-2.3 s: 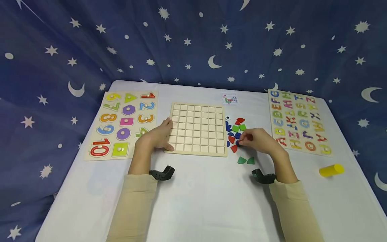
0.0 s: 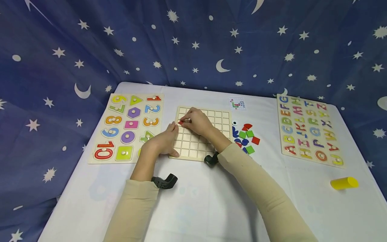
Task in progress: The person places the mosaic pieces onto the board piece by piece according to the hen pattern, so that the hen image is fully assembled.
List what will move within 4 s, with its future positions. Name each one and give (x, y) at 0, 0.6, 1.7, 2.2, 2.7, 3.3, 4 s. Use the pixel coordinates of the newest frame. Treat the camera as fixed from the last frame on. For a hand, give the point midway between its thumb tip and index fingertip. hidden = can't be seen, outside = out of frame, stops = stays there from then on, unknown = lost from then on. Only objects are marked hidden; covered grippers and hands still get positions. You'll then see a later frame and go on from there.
right hand: (180, 123) (181, 123) (209, 111) (247, 117) (249, 125) stops

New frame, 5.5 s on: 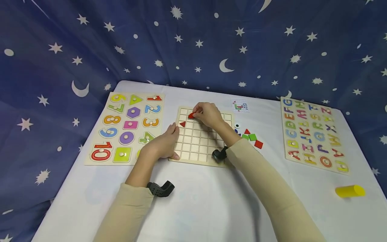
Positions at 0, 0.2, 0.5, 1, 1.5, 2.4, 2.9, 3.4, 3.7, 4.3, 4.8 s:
right hand: (192, 114) (191, 116) (192, 116) (191, 117) (191, 118) (236, 122) (237, 126) (237, 126) (237, 126) (238, 126) (237, 123)

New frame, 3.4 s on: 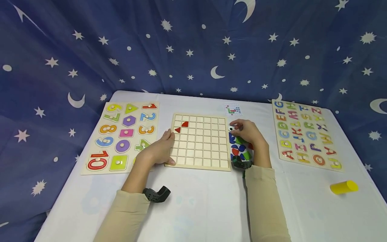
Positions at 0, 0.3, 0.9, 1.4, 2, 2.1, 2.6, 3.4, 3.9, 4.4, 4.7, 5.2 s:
white eye mosaic piece: (231, 128) (231, 128) (232, 128) (232, 125) (223, 123) (222, 123) (209, 125) (186, 129) stops
right hand: (230, 129) (230, 129) (231, 129) (229, 126) (222, 124) (220, 124) (209, 125) (186, 130) stops

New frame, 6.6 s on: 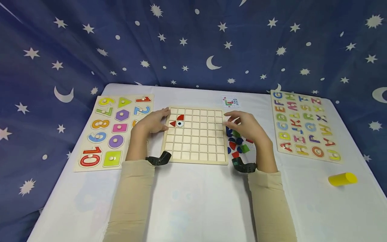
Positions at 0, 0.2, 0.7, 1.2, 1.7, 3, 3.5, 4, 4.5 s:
green square mosaic piece: (244, 132) (244, 132) (244, 131) (244, 130) (244, 124) (181, 129) stops
right hand: (224, 119) (237, 123) (241, 132) (241, 131) (242, 123) (181, 127) (178, 129) stops

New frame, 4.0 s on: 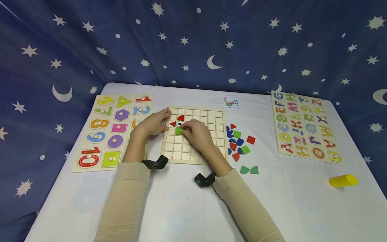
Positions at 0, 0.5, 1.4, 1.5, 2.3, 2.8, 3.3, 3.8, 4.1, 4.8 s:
green square mosaic piece: (236, 134) (236, 134) (236, 134) (236, 134) (237, 133) (237, 131) (238, 131) (239, 130) (240, 130) (233, 124)
right hand: (179, 130) (179, 130) (179, 130) (180, 128) (236, 133) (236, 132) (237, 131) (237, 132) (238, 132) (234, 123)

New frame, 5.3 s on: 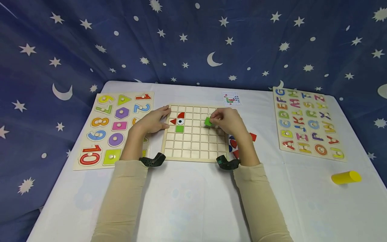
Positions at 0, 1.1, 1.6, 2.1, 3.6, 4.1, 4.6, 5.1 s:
green square mosaic piece: (209, 122) (179, 136) stops
right hand: (210, 120) (180, 133) (180, 134) (180, 135) (180, 136) (180, 136) (183, 130) (230, 143)

